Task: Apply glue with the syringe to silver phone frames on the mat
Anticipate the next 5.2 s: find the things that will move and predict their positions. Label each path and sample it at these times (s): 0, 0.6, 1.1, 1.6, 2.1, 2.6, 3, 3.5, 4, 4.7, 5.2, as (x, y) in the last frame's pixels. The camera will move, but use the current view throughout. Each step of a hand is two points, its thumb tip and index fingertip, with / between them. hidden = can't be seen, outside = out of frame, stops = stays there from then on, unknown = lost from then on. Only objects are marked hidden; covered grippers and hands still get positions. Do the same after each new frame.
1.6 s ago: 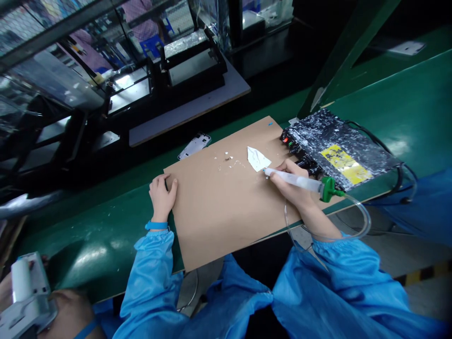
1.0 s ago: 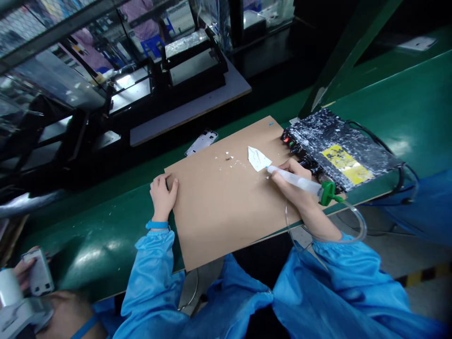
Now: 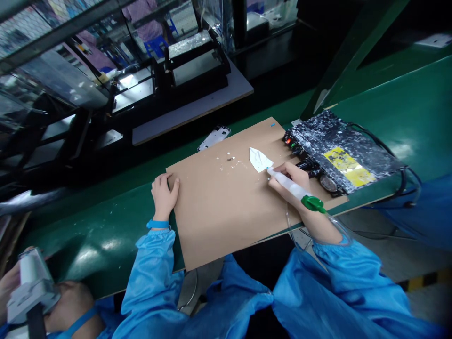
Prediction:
white glue syringe with green cap: (292, 188) (276, 198) (297, 185) (300, 183) (303, 182) (301, 182) (302, 182) (305, 183) stops
left hand: (177, 180)/(173, 175) (177, 180)/(173, 175) (178, 180)/(173, 175) (178, 181)/(174, 174) (178, 181)/(174, 175) (171, 174)/(168, 170) (167, 171)/(170, 168) (167, 171)/(170, 168) (167, 170)/(170, 168) (160, 172)/(167, 172) (161, 176)/(167, 171)
right hand: (271, 177)/(274, 175) (266, 185)/(263, 182) (275, 174)/(279, 170) unknown

